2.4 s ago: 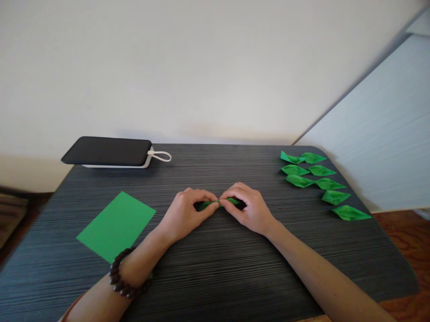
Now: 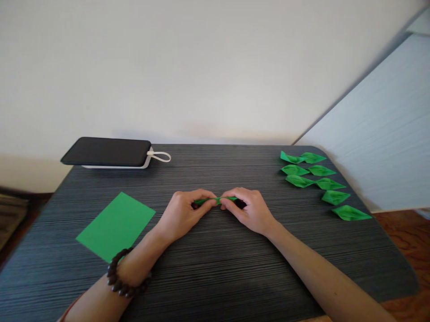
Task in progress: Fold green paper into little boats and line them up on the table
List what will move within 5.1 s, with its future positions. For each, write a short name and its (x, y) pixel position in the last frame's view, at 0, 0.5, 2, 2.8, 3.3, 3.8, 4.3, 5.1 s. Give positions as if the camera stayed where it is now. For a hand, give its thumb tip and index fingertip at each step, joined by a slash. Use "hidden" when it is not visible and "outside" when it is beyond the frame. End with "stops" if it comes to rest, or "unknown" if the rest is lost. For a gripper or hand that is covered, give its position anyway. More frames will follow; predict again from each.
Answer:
right hand: (223, 202)/(219, 203) (227, 196)/(222, 199) (227, 201)/(225, 194) (229, 202)/(225, 203) (222, 211)/(223, 203) (223, 208)/(225, 205) (225, 205)/(222, 203) (226, 207)/(222, 202)

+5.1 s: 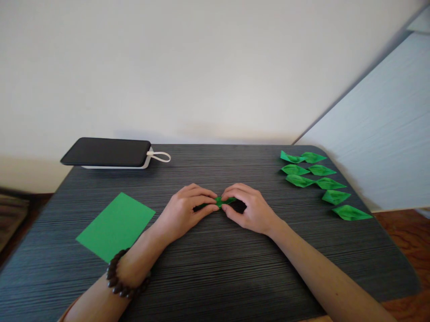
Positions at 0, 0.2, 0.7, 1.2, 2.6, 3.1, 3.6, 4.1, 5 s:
left hand: (216, 207)/(220, 205) (217, 209)/(219, 206) (214, 201)/(217, 202) (216, 205)/(218, 201) (208, 202)/(211, 200) (208, 202)/(211, 200) (209, 201)/(212, 199) (210, 201)/(208, 194) (208, 200)/(208, 194)
right hand: (226, 207)/(222, 202) (227, 207)/(222, 202) (227, 208)/(221, 201) (225, 205)/(222, 203) (223, 203)/(219, 200) (223, 202)/(220, 199) (223, 201)/(219, 199) (228, 198)/(223, 194) (226, 198)/(223, 189)

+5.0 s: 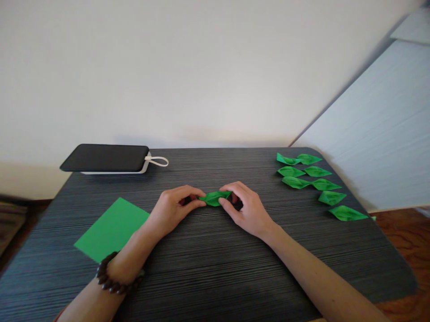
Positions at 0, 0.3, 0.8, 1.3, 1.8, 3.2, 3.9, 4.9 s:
green paper boat: (214, 199) (213, 195) (214, 203) (215, 191) (213, 195) (214, 191) (274, 200) (284, 196)
left hand: (205, 203)/(205, 197) (201, 195)/(199, 194) (203, 205)/(201, 210) (201, 194)/(202, 189) (202, 199)/(202, 196) (208, 202)/(205, 188) (224, 217)/(226, 206) unknown
right hand: (223, 201)/(220, 192) (229, 197)/(225, 188) (230, 196)/(221, 193) (231, 194)/(229, 186) (228, 196)/(221, 193) (231, 190)/(227, 188) (296, 199)/(290, 196) (307, 195)/(304, 189)

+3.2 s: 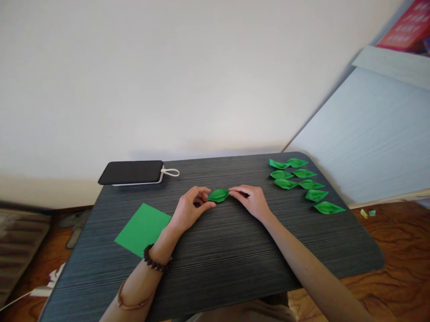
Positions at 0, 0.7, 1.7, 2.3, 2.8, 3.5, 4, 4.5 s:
green paper boat: (218, 195) (267, 200) (277, 196) (291, 195) stops
green paper sheet: (144, 230) (144, 230) (144, 230) (144, 230) (144, 230) (174, 216) (197, 201) (212, 198)
left hand: (215, 203)/(211, 193) (228, 215)/(229, 206) unknown
right hand: (232, 194)/(228, 192) (284, 199)/(280, 196) (294, 195)/(292, 189) (305, 194)/(305, 192) (269, 205)/(263, 199) (217, 208)/(214, 195) (227, 193)/(222, 184) (225, 192)/(224, 192)

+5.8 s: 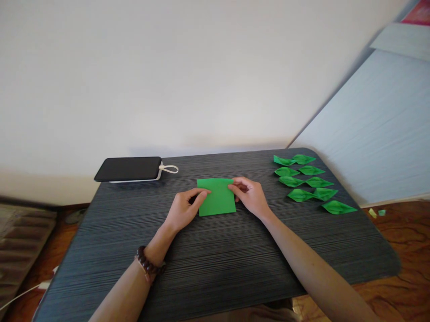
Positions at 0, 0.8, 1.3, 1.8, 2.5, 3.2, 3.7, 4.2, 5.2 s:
right hand: (230, 187)/(230, 185) (230, 193)/(221, 191) (237, 193)/(220, 190) (237, 192)/(220, 189) (236, 185)/(223, 181) (225, 192)/(222, 191) (225, 192)/(222, 191) (226, 192)/(222, 191) (224, 195)/(221, 194)

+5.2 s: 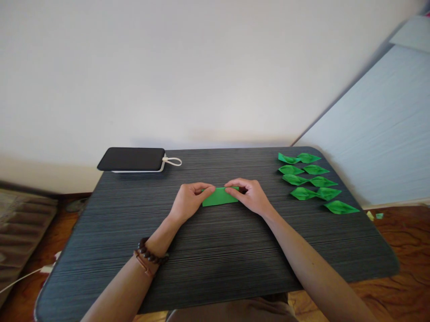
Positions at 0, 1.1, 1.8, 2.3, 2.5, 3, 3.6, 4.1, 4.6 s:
green paper sheet: (220, 197) (216, 197) (219, 201) (220, 203) (221, 204) (228, 202) (229, 203) (221, 199) (220, 198)
left hand: (215, 189)/(216, 189) (211, 189)/(211, 191) (215, 196)/(217, 196) (215, 200)/(215, 201) (214, 201)/(215, 202) (211, 201)/(212, 202) (213, 196)/(213, 191) (213, 197)/(218, 191) (211, 197)/(221, 193)
right hand: (228, 190)/(225, 188) (233, 192)/(232, 194) (225, 196)/(222, 197) (224, 201)/(221, 202) (225, 201)/(222, 202) (231, 198)/(228, 201) (233, 195)/(231, 197) (226, 196)/(227, 190) (232, 192)/(229, 188)

